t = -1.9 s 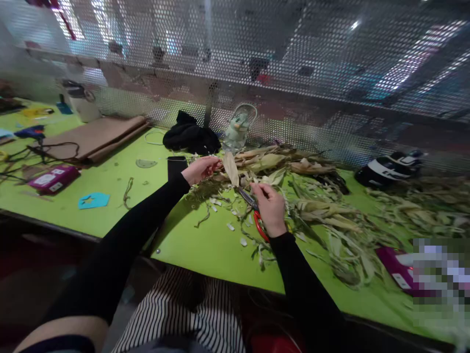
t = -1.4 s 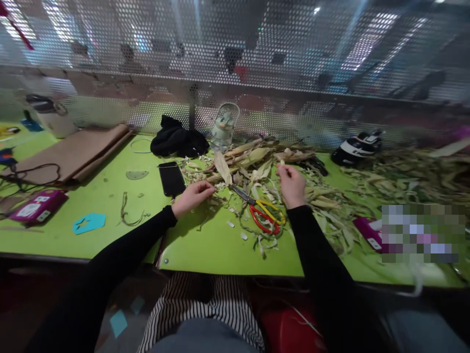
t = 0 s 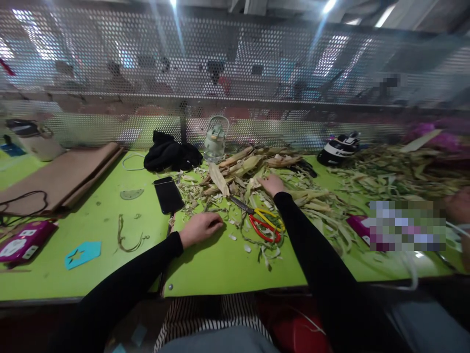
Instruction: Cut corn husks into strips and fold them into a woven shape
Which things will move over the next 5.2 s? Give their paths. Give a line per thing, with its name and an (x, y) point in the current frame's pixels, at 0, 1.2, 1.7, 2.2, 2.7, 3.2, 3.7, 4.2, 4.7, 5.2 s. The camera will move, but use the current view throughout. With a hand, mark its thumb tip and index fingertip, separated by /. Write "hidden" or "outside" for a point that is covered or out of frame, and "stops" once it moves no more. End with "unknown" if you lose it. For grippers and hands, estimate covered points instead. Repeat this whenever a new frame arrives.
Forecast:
broad pale corn husk: (254, 183) (214, 176) (237, 176) (238, 181) (235, 172) (224, 172) (214, 175) (221, 181) (236, 181) (227, 177)
narrow green corn husk piece: hidden (189, 162) (200, 175) (198, 174) (197, 172) (207, 159) (209, 150) (232, 160) (228, 151) (225, 147)
left hand: (222, 223)/(221, 226) (211, 176)/(219, 176) (212, 177)/(219, 183) (205, 174)/(214, 177) (217, 187)/(219, 184) (225, 190)/(225, 173) (215, 180)/(219, 174) (227, 182)/(229, 184) (216, 175)/(220, 184) (222, 182)/(217, 184)
right hand: (256, 175)/(261, 177) (225, 193)/(232, 175) (240, 182)/(237, 194) (250, 183)/(239, 182) (228, 193)/(228, 186) (222, 198)/(223, 190) (227, 192)/(224, 184) (231, 185)/(231, 185) (238, 178)/(240, 183) (239, 180)/(239, 185)

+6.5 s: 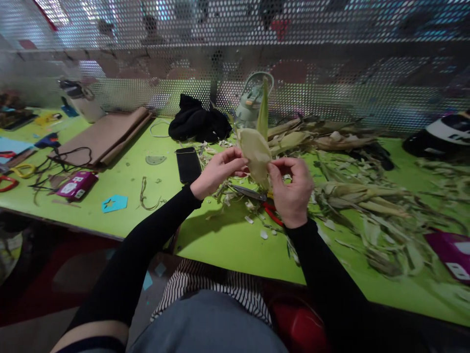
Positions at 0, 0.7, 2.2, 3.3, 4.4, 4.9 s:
broad pale corn husk: (256, 152) (276, 152) (280, 180) (271, 172) (292, 151) (308, 155)
narrow green corn husk piece: (263, 113) (231, 148) (234, 162) (226, 158) (232, 148) (246, 141)
left hand: (251, 159)/(243, 160) (262, 177)/(256, 167) (265, 173)/(258, 170) (259, 165)/(255, 166) (265, 186)/(262, 180) (268, 184)/(262, 177)

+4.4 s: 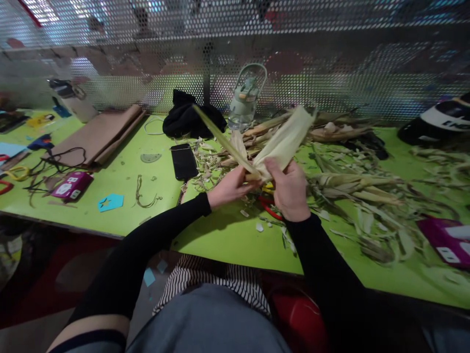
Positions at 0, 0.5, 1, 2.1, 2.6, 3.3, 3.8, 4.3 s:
broad pale corn husk: (285, 143) (301, 147) (305, 154) (342, 141) (309, 156) (264, 178) (247, 183) (248, 188)
narrow green corn husk piece: (226, 143) (239, 135) (251, 135) hidden (324, 149) (270, 135) stops
left hand: (260, 180)/(257, 173) (262, 177)/(257, 171) (260, 168)/(261, 169) (295, 166)/(286, 159) (315, 176)/(312, 170) (274, 154)/(278, 187) (257, 176)/(257, 173) (243, 164)/(240, 174)
right hand: (263, 158)/(263, 159) (262, 161)/(257, 169) (259, 164)/(249, 168) unknown

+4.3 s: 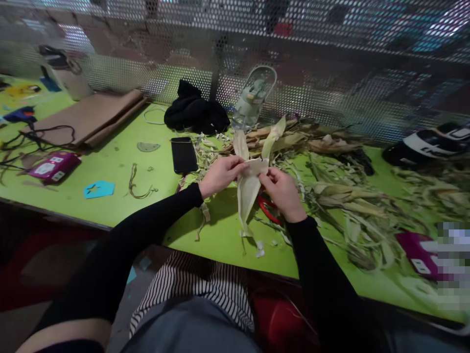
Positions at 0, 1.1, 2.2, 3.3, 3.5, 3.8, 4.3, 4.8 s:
broad pale corn husk: (248, 188) (234, 155) (233, 182) (240, 192) (237, 187) (235, 184) (236, 185) (238, 190)
red and yellow scissors: (267, 207) (291, 182) (281, 187) (288, 198) (298, 195) (288, 197) (289, 203) (294, 205)
left hand: (247, 163)/(242, 173) (246, 156)/(241, 158) (247, 162)/(244, 167) (256, 178)/(250, 184) (249, 170)/(249, 177) (248, 165)/(243, 167) (251, 176)/(248, 158) (252, 190)/(248, 191)
right hand: (258, 175)/(257, 177) (281, 187)/(287, 186) (267, 197)/(283, 188) (274, 198)/(292, 202) (277, 197)/(296, 200) (274, 206)/(291, 201) (278, 210)/(290, 208) (281, 213)/(295, 210)

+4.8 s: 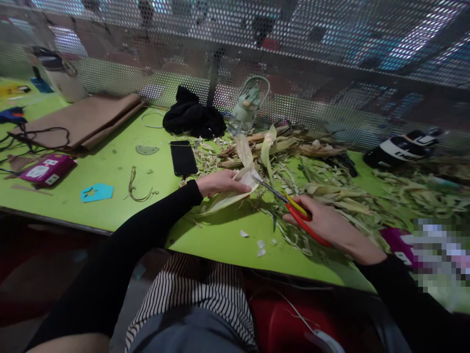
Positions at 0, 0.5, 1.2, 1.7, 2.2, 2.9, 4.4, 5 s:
broad pale corn husk: (239, 191) (240, 190) (243, 195) (244, 200) (238, 169) (236, 152) (251, 171) (250, 175)
red and yellow scissors: (291, 205) (291, 206) (289, 209) (287, 210) (280, 197) (293, 204) stops
left hand: (252, 191)/(248, 192) (251, 190)/(247, 192) (254, 198)/(249, 201) (252, 202)/(246, 203) (241, 162)/(248, 162) (232, 143)/(239, 142) (248, 183)/(248, 180) (247, 182)/(247, 184)
right hand: (279, 213)/(291, 210) (279, 211)/(292, 214) (276, 213)/(288, 215) (273, 210)/(285, 214) (281, 200)/(288, 197) (234, 191)/(231, 188) (251, 177)/(254, 185) (247, 181)/(250, 185)

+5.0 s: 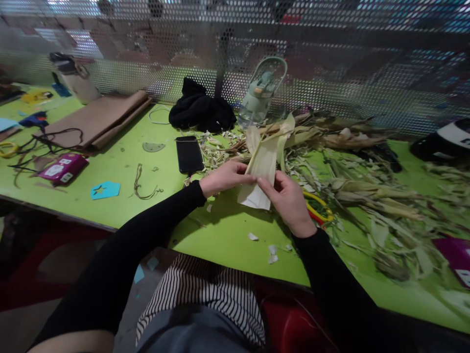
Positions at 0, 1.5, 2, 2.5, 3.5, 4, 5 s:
broad pale corn husk: (261, 172) (260, 173) (252, 171) (259, 180) stops
left hand: (258, 179)/(258, 182) (258, 179)/(254, 179) (255, 176)/(249, 173) (258, 189)/(266, 190) (259, 175)/(261, 184) (254, 172)/(252, 179) (256, 180)/(249, 184)
right hand: (257, 179)/(261, 182) (256, 177)/(256, 176) (295, 193)/(291, 199) (253, 185)/(260, 182) (255, 180)/(265, 184) (256, 177)/(266, 178) (255, 179)/(262, 182)

